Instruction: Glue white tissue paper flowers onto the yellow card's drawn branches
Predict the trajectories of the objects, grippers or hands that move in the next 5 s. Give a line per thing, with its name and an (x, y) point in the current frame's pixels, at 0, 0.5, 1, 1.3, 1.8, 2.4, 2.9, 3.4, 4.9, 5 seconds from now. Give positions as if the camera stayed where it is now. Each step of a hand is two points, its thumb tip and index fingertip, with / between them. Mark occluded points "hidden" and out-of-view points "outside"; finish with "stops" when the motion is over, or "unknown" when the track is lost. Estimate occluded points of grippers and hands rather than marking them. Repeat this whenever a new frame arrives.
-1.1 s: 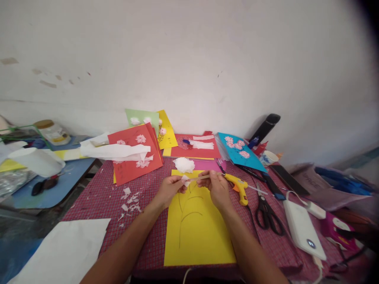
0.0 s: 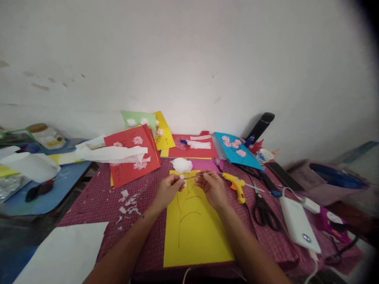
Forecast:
thin wooden stick: (197, 176) (203, 177) (205, 175) (204, 177) (202, 178) (201, 179) (198, 181) hidden (220, 177) (222, 176)
small white tissue piece: (182, 179) (187, 183) (189, 184) (189, 182) (189, 184) (190, 184) hidden hidden (202, 186) (202, 186)
left hand: (184, 179)/(183, 182) (184, 181)/(187, 191) (189, 186)/(190, 187) (187, 185)/(189, 189) (187, 184)/(189, 186) (187, 183)/(189, 188) (188, 185)/(191, 188) (181, 179)/(183, 179) stops
right hand: (205, 173)/(203, 173) (200, 177)/(198, 178) (201, 175)/(200, 180) (202, 175)/(200, 182) (200, 176)/(200, 183) (192, 185)/(191, 181) (190, 186)/(192, 189) (207, 183)/(209, 187) (220, 168)/(213, 177) (221, 167)/(214, 178)

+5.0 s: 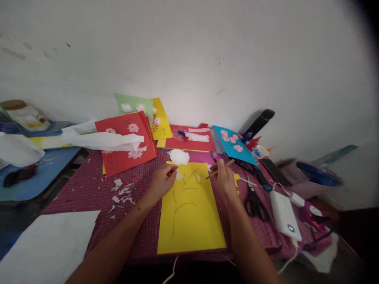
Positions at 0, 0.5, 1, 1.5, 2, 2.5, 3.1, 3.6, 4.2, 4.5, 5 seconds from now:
thin wooden stick: (220, 170) (213, 171) (206, 171) (198, 170) (190, 170) (195, 174) (202, 173) (202, 172) (206, 164) (202, 163) (201, 165)
small white tissue piece: (179, 176) (180, 176) (178, 175) (176, 174) (179, 174) (179, 174) (183, 175) (184, 176) (200, 172) hidden hidden
left hand: (176, 172)/(179, 169) (174, 176)/(181, 173) (174, 177)/(173, 175) (171, 177)/(175, 169) (180, 171)/(179, 172) (180, 172)/(181, 173) (183, 177)/(184, 175) (185, 176)/(184, 179) (196, 173)/(196, 177) (196, 176)/(196, 178) (195, 177)/(196, 179)
right hand: (220, 160)/(211, 171) (210, 164)/(206, 173) (182, 175)/(182, 175) (185, 173)/(185, 176) (191, 166)/(189, 174) (195, 172)/(192, 180) (196, 170)/(193, 175) (196, 171)/(196, 177) (204, 165)/(205, 170) (200, 168)/(200, 173) (200, 170)/(201, 175)

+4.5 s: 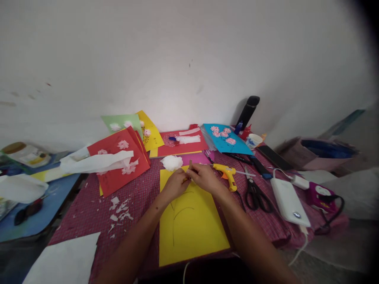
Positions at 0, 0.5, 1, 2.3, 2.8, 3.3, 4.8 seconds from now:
thin wooden stick: (191, 166) (191, 168) (193, 169) (198, 167) (198, 166) (195, 168) (194, 175)
small white tissue piece: hidden hidden hidden hidden hidden (166, 164) (183, 179)
left hand: (190, 180)/(191, 182) (189, 181)/(191, 183) (186, 184)/(191, 182) (173, 167)/(175, 165) (173, 165)/(176, 166) (166, 166)/(167, 160) (184, 179)/(183, 180)
right hand: (189, 171)/(191, 177) (191, 173)/(193, 178) (192, 173)/(194, 178) (200, 163)/(199, 162) (199, 164)/(195, 163) (197, 166)/(195, 165) (188, 175)/(186, 171)

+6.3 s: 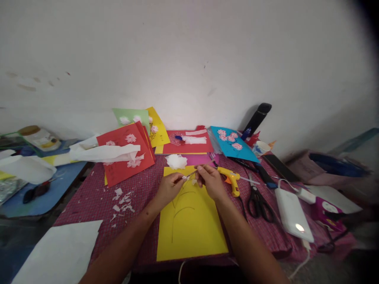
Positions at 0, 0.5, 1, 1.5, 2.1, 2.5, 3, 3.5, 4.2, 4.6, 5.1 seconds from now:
thin wooden stick: (197, 170) (198, 174) (198, 171) (197, 173) (197, 173) (202, 171) (209, 168) (204, 170) (204, 169) (203, 169) (199, 173)
small white tissue piece: (185, 178) (193, 183) (193, 183) (193, 183) (194, 183) (194, 183) (195, 183) (195, 183) (195, 183) (195, 183) hidden
small white tissue piece: hidden hidden hidden hidden hidden hidden hidden hidden (171, 170) (177, 172) (185, 176)
left hand: (185, 179)/(185, 182) (190, 186)/(189, 190) (194, 186)/(194, 188) (190, 186)/(193, 186) (193, 183)/(192, 187) (192, 184)/(192, 187) (173, 173)/(177, 172) (176, 168)/(178, 168) (172, 172)/(170, 175) (177, 174)/(175, 171) (181, 176)/(182, 176)
right hand: (199, 167)/(196, 171) (196, 173)/(197, 179) (196, 177)/(197, 182) (195, 177)/(195, 182) (195, 177)/(196, 184) (198, 179)/(195, 183) (207, 168)/(206, 170) (204, 168)/(203, 172) (204, 168)/(203, 172) (203, 168)/(199, 167) (194, 173)/(195, 172)

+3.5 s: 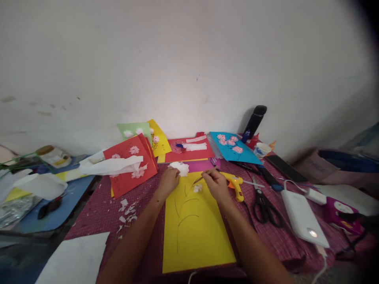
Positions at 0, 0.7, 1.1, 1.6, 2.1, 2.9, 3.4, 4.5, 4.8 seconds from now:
thin wooden stick: (204, 176) (204, 175) (202, 175) (200, 179) (198, 178) (195, 181) (201, 178) stops
small white tissue piece: hidden (173, 178) (178, 179) (186, 183) (187, 183) (182, 182) (184, 186) (196, 191) (196, 192)
left hand: (178, 176)/(180, 176) (174, 179)/(173, 183) (178, 181)/(177, 178) (182, 184)/(184, 183) (186, 185)/(187, 178) (182, 183)/(182, 181) (186, 187)/(183, 187) (195, 196)/(197, 191) (194, 196)/(197, 194)
right hand: (204, 174)/(204, 178) (204, 174)/(203, 178) (202, 174)/(199, 173) (195, 179)/(196, 178) (193, 182)/(195, 180) (195, 178)/(193, 185) (198, 173)/(195, 180) (198, 183)/(198, 186) (198, 184)/(197, 187)

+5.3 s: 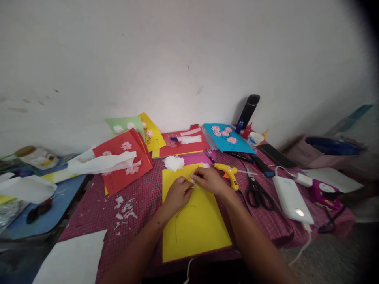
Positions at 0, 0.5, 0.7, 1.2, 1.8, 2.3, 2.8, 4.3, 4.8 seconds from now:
thin wooden stick: (196, 170) (200, 168) (200, 168) (200, 169) (198, 170) (192, 173) (189, 174) (191, 173) (199, 165)
small white tissue piece: hidden hidden hidden hidden (168, 170) (183, 183) (182, 184) (182, 183) (196, 181)
left hand: (191, 189)/(195, 187) (188, 188)/(192, 187) (178, 179)/(181, 177) (173, 170)/(175, 172) (171, 170)/(169, 175) (184, 186)/(182, 189) (182, 185)/(183, 188) (182, 185)/(183, 190) (196, 182)/(198, 183)
right hand: (193, 177)/(193, 179) (198, 168)/(199, 173) (200, 165)/(200, 169) (197, 168)/(197, 170) (198, 167)/(193, 166) (187, 180)/(188, 178) (187, 180)/(187, 179) (192, 173)/(189, 173) (198, 169)/(200, 175)

